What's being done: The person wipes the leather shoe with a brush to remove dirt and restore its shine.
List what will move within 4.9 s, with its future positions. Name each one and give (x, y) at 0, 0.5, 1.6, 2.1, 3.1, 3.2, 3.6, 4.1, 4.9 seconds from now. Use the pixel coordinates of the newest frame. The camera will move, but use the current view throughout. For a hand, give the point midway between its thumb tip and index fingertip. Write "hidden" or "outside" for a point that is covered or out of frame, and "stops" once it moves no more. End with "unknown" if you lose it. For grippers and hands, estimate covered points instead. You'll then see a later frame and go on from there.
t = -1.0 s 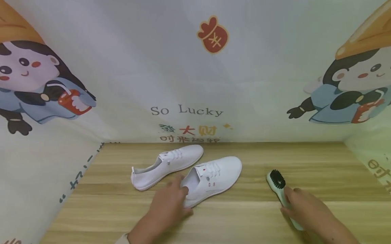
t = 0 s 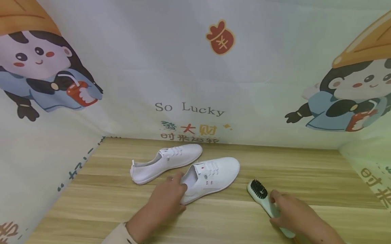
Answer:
white leather shoe: (206, 179) (207, 181) (222, 201) (223, 199) (221, 198) (220, 198) (222, 213) stops
pale green shoe brush: (267, 203) (259, 206) (250, 208) (246, 204) (245, 198) (243, 200) (223, 217) (227, 218) (228, 216)
left hand: (180, 194) (180, 194) (195, 205) (201, 195) (195, 197) (195, 199) (191, 215) (190, 214) (190, 209)
right hand: (259, 206) (255, 209) (248, 212) (244, 202) (238, 194) (236, 195) (216, 209) (218, 211) (221, 210)

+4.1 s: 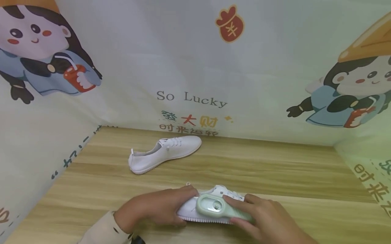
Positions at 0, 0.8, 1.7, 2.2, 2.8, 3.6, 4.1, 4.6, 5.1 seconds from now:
pale green shoe brush: (227, 209) (228, 207) (231, 204) (219, 205) (233, 205) (224, 204) (230, 205) (227, 204) (214, 201)
left hand: (189, 206) (190, 200) stops
right hand: (219, 202) (221, 201) (228, 199) (217, 201) (231, 198) (223, 199) (229, 198) (227, 198) (213, 195)

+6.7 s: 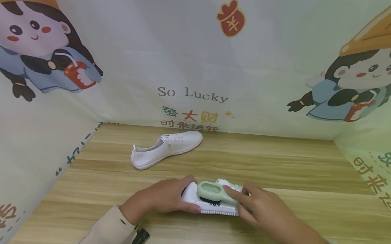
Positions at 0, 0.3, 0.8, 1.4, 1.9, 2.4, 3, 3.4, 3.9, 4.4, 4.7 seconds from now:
pale green shoe brush: (225, 196) (219, 194) (232, 196) (226, 195) (217, 194) (232, 196) (238, 199) (221, 196) (226, 195) (246, 198) (252, 197)
right hand: (224, 191) (217, 189) (230, 190) (225, 190) (215, 190) (232, 191) (237, 192) (220, 190) (225, 190) (245, 192) (251, 192)

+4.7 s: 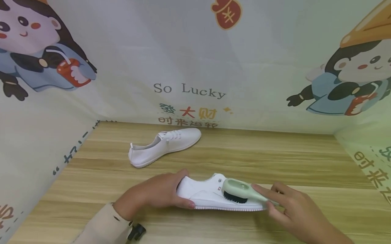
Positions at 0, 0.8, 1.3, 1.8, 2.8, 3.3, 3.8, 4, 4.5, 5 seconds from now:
white leather shoe: (219, 195) (211, 183) (213, 191) (214, 195) stops
pale green shoe brush: (251, 194) (240, 187) (238, 199) (241, 208) (251, 213) (264, 201) (266, 196) (264, 201) (259, 197) (268, 189)
left hand: (187, 187) (181, 177) (184, 181) (178, 189) (182, 192) stops
right hand: (250, 189) (235, 184) (233, 193) (234, 201) (243, 210) (254, 200) (254, 194) (253, 202) (247, 195) (255, 188)

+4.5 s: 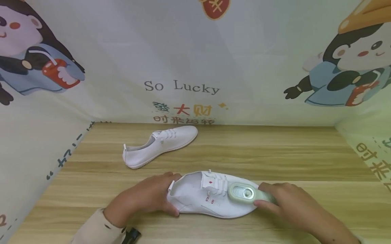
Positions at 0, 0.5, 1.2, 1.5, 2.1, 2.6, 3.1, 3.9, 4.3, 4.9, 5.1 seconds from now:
pale green shoe brush: (257, 195) (266, 187) (272, 195) (261, 200) (259, 188) (263, 183) (267, 186) (266, 195) (261, 196) (262, 187) (267, 186)
right hand: (245, 194) (253, 186) (259, 194) (250, 197) (248, 185) (251, 182) (256, 187) (258, 196) (251, 194) (250, 185) (254, 185)

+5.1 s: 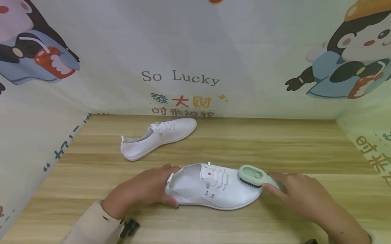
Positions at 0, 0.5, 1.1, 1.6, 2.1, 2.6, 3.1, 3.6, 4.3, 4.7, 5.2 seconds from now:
pale green shoe brush: (266, 180) (267, 187) (261, 185) (270, 181) (272, 191) (268, 183) (275, 184) (272, 189) (269, 181) (271, 186) (263, 186)
right hand: (252, 178) (254, 182) (249, 182) (258, 179) (261, 193) (254, 183) (262, 185) (261, 188) (256, 180) (259, 183) (251, 185)

